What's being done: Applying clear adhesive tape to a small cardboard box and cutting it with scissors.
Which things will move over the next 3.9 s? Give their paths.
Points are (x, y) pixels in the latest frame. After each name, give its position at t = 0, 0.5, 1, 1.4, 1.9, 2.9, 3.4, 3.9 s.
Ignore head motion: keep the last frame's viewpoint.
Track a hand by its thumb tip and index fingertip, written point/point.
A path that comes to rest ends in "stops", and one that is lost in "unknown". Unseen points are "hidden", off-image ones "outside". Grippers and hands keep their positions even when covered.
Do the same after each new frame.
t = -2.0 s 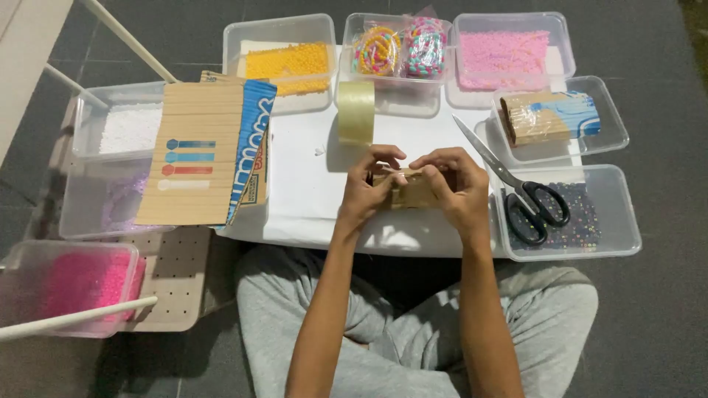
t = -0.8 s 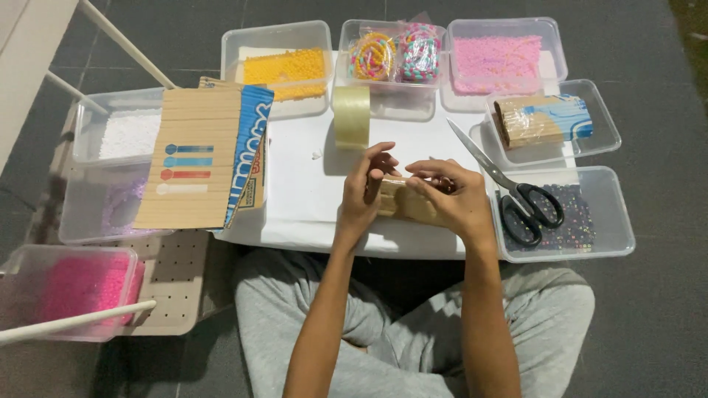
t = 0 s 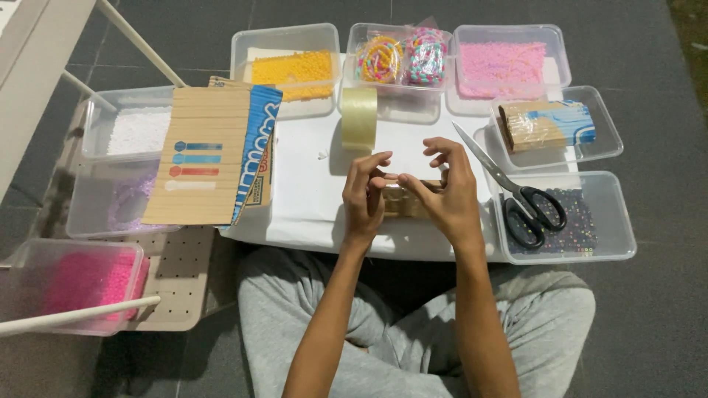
small plain brown cardboard box: (407, 198) (407, 197) (410, 183) (418, 177) (427, 172) (432, 159) stops
left hand: (382, 187)/(390, 152) (382, 188)/(388, 152) (397, 178)/(398, 162) (399, 181)/(370, 140) (405, 186)/(409, 176) (351, 159)/(337, 132) (358, 154)/(355, 148) (349, 153)/(354, 154)
right hand: (398, 172)/(427, 149) (398, 195)/(397, 176) (405, 190)/(409, 168) (400, 185)/(403, 165) (403, 178)/(408, 172) (422, 191)/(410, 155) (415, 187)/(408, 158) (414, 175)/(410, 163)

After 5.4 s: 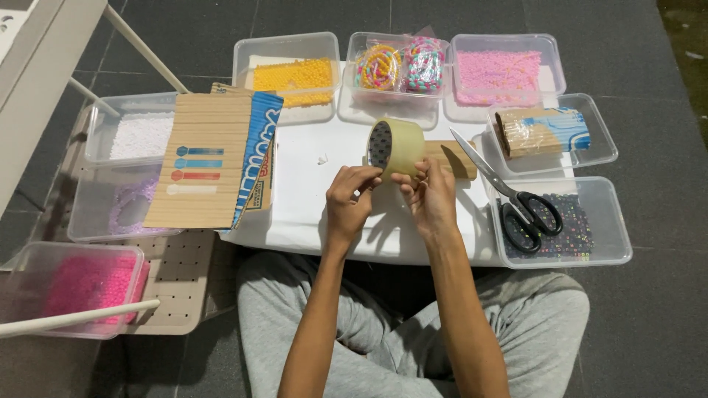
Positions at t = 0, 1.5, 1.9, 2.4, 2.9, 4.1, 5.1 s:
left hand: (381, 178)/(384, 173) (383, 180)/(386, 176) (380, 176)/(384, 170) (378, 177)/(383, 172) (372, 176)/(380, 169) (392, 148)/(392, 152) (351, 151)/(368, 152)
right hand: (421, 163)/(416, 168) (424, 165)/(420, 167) (427, 163)/(414, 164) (419, 166)/(413, 161) (403, 177)/(406, 156) (391, 182)/(391, 158) (389, 186)/(387, 164)

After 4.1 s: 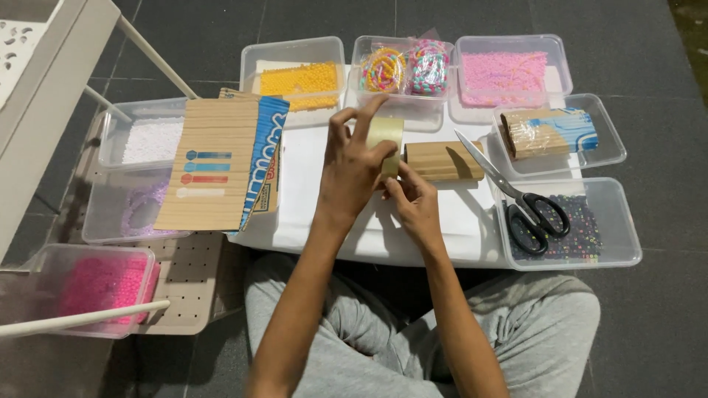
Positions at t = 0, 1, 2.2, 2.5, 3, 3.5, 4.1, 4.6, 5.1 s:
roll of clear tape: (385, 146) (384, 152) (377, 150) (377, 151) (377, 153) (377, 154) (379, 152) (371, 151) (366, 149)
left hand: (391, 150)/(392, 153) (352, 153)/(369, 154) (376, 166)/(380, 162) (379, 169)/(382, 165) (380, 169)/(383, 167) (382, 170)/(384, 169) (383, 169)/(387, 171) (376, 169)/(379, 169) (386, 174)/(382, 176)
right hand: (392, 183)/(392, 159) (390, 188)/(388, 166) (394, 173)/(402, 161) (402, 171)/(407, 166) (403, 172)/(406, 167) (401, 171)/(399, 167) (404, 165)/(404, 172) (387, 173)/(402, 161) (380, 183)/(396, 150)

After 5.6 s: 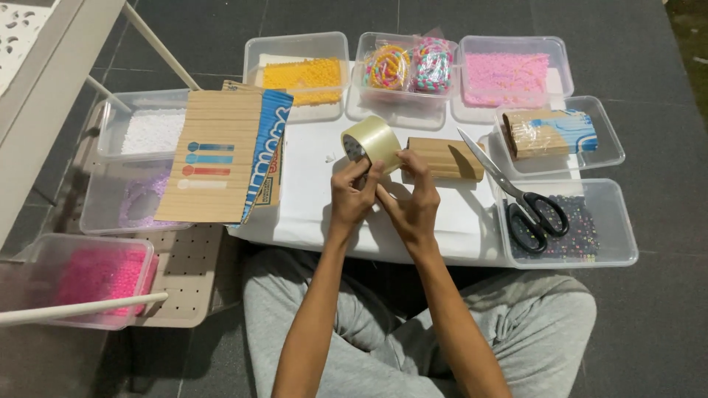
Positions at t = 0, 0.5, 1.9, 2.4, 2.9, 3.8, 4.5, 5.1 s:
roll of clear tape: (372, 144) (375, 148) (376, 147) (378, 151) (385, 151) (370, 146) (380, 151) (386, 136)
left hand: (383, 162)/(381, 178) (382, 162)/(378, 185) (385, 164)/(380, 186) (387, 166)/(383, 190) (397, 170)/(393, 187) (364, 152)/(374, 156) (363, 127)/(367, 125) (395, 147)/(390, 157)
right hand: (369, 178)/(401, 150) (372, 178)/(412, 151) (376, 179)/(401, 151) (399, 164)/(406, 158) (407, 161)/(411, 170) (393, 188)/(383, 200) (408, 191)/(402, 204) (413, 180)/(409, 189)

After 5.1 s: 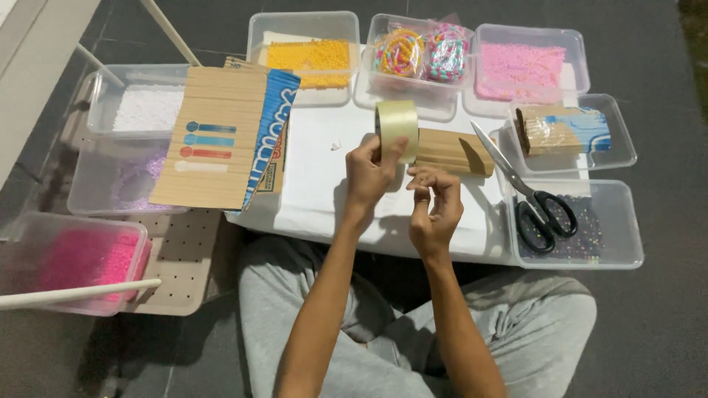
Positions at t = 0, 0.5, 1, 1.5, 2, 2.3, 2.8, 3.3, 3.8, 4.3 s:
roll of clear tape: (396, 130) (383, 146) (384, 182) (380, 176) (363, 155) (365, 159) (388, 161) (405, 170) (398, 153) (407, 164)
left hand: (405, 142)/(399, 152) (378, 98)/(390, 134) (394, 152)/(386, 161) (419, 128)/(402, 160) (418, 143)/(386, 152) (420, 164)/(384, 133) (453, 184)/(452, 175) (459, 177)/(470, 171) (459, 162)/(461, 152) (444, 159)/(447, 151)
right hand: (424, 177)/(421, 187) (435, 190)/(437, 199) (509, 143)/(509, 143) (489, 159)/(522, 152) (477, 170)/(518, 161) (468, 177)/(515, 164) (469, 181)/(500, 167) (553, 216)/(574, 193) (525, 239)/(552, 209) (545, 242)/(583, 187)

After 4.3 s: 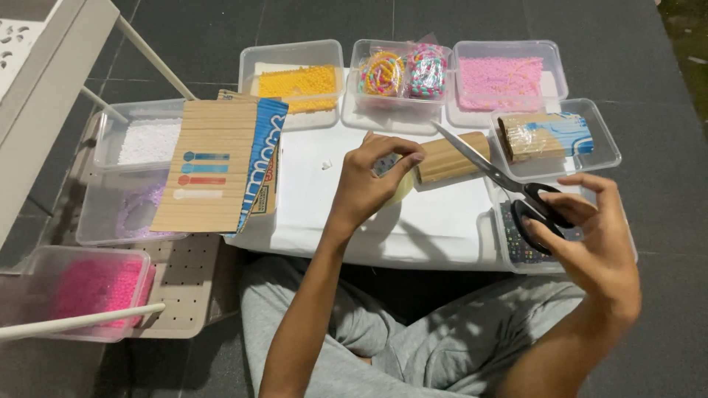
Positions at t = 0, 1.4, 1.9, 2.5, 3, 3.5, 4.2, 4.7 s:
roll of clear tape: (386, 169) (371, 160) (375, 152) (369, 166) (357, 172) stops
black-handled scissors: (514, 188) (448, 184) (467, 176) (549, 215) (539, 222) (548, 218) stops
strip of clear tape: hidden hidden hidden hidden hidden (439, 199) (446, 191) (478, 200)
left hand: (420, 162)/(422, 154) (400, 146)/(399, 138) (401, 176)/(318, 82) (365, 158)/(304, 89) (348, 152)/(327, 92) (438, 198)/(438, 184) (441, 182)/(440, 173) (439, 188)/(445, 159)
right hand: (530, 236)/(562, 179) (441, 237)/(454, 180) (456, 216)/(472, 171) (566, 259)/(578, 214) (555, 259)/(571, 226) (465, 216)/(477, 190) (439, 202)/(444, 192) (480, 202)/(478, 197)

